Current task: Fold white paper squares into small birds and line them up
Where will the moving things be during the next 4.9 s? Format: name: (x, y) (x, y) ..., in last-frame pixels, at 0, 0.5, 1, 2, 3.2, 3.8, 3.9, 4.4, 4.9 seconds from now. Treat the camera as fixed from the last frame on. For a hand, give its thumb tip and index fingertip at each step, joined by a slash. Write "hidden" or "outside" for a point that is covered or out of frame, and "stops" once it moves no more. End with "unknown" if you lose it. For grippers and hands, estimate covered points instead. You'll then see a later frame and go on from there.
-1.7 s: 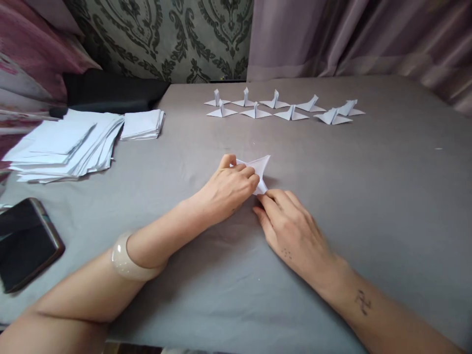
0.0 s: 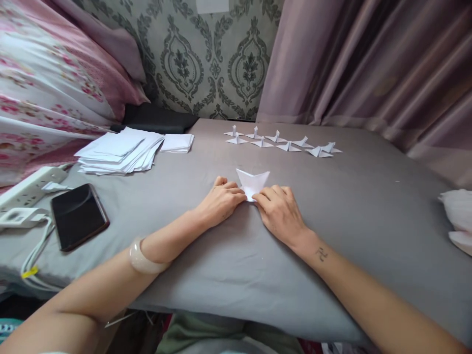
left hand: (245, 199)/(247, 202) (241, 200)/(239, 205) (242, 197)/(240, 202) (241, 196)/(239, 197) (255, 204)/(255, 204) (256, 205)/(258, 197) (257, 206)/(257, 199) (259, 213)/(258, 200) (257, 213)/(257, 199)
right hand: (260, 202)/(255, 202) (262, 202)/(260, 206) (257, 193)/(259, 201) (258, 190)/(261, 194) (256, 179)/(252, 182) (270, 197)/(262, 195) (269, 198)/(260, 196) (266, 203)/(258, 197) (267, 204)/(257, 195)

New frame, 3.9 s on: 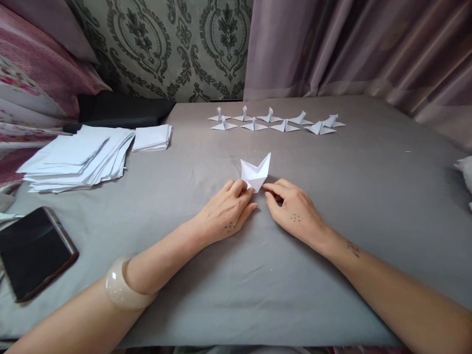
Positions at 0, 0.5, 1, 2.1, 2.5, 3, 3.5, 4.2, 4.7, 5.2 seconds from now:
white origami paper: (255, 175) (252, 175) (250, 176) (248, 178) (247, 178) (243, 178) (244, 178) (246, 180) (251, 179) (267, 174)
left hand: (257, 206)/(256, 195) (261, 215)/(258, 197) (258, 215)/(256, 195) (240, 201)/(243, 196) (237, 199)/(242, 199) (224, 190)/(232, 190) (222, 187)/(229, 186) (223, 188)/(230, 188) (224, 187)/(231, 184) (243, 173)/(245, 165)
right hand: (270, 194)/(259, 191) (268, 199)/(257, 192) (269, 201)/(255, 191) (263, 207)/(251, 198) (256, 209)/(250, 202) (252, 213)/(243, 199) (245, 214)/(237, 199) (259, 209)/(254, 200) (276, 186)/(263, 164) (284, 173)/(273, 183)

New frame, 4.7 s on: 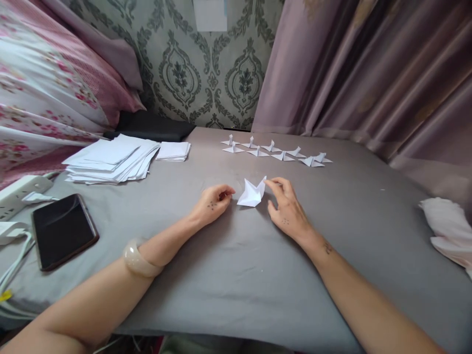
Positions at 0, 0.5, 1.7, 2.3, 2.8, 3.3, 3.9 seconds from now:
white origami paper: (251, 194) (265, 189) (263, 192) (264, 198) (258, 193) (262, 192) (267, 188)
left hand: (229, 198)/(235, 196) (248, 186)/(249, 181) (257, 188)/(252, 192) (257, 190)/(249, 195) (251, 185)/(247, 191) (257, 187)/(247, 178) (262, 193)/(262, 187)
right hand: (272, 202)/(263, 183) (278, 189)/(269, 197) (282, 185)/(282, 185) (289, 184)/(283, 188) (268, 198)/(273, 187) (274, 197)/(268, 190) (275, 194)/(273, 186)

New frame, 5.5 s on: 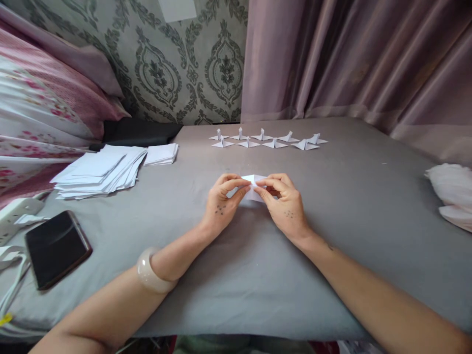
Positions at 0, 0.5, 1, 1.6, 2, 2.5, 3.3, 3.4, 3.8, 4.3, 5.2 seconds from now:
right hand: (257, 189)/(255, 185) (259, 188)/(255, 188) (260, 188)/(255, 187) (261, 189)/(255, 189) (260, 188)/(254, 187) (260, 186)/(252, 186) (259, 189)/(255, 189) (260, 188)/(257, 188) (258, 189)/(257, 187) (263, 188)/(259, 190) (257, 192)/(257, 195)

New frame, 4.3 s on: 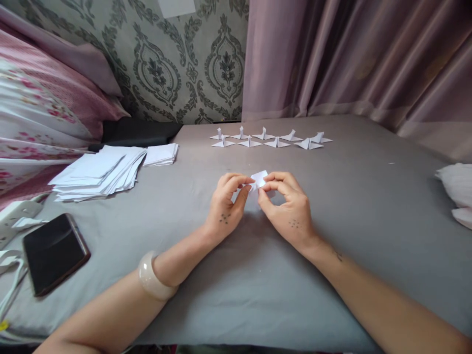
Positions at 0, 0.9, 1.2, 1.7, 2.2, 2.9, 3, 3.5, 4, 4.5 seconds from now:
white origami paper: (257, 182) (257, 199) (255, 201) (261, 195) (257, 191) (255, 195) stops
left hand: (250, 188)/(256, 184) (251, 192)/(256, 192) (249, 190)/(255, 192) (251, 187)/(250, 185) (254, 192)/(253, 195) (251, 193)/(251, 194) (253, 194)/(253, 193) (253, 193)/(251, 193) stops

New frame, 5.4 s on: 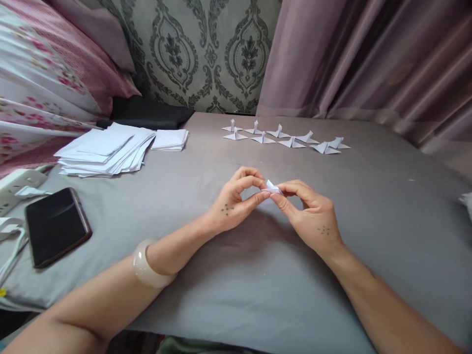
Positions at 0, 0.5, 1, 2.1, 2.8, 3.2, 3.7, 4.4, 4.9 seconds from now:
white origami paper: (271, 189) (269, 196) (267, 191) (275, 194) (281, 183) (275, 185) (274, 186) (273, 190) (273, 190)
right hand: (273, 196)/(273, 195) (276, 193)/(273, 193) (272, 196)/(274, 188) (287, 185)/(284, 179) (278, 188)/(277, 184) (274, 195)/(284, 186) (279, 195)/(277, 195) (279, 196)/(277, 197) (276, 197)/(275, 199)

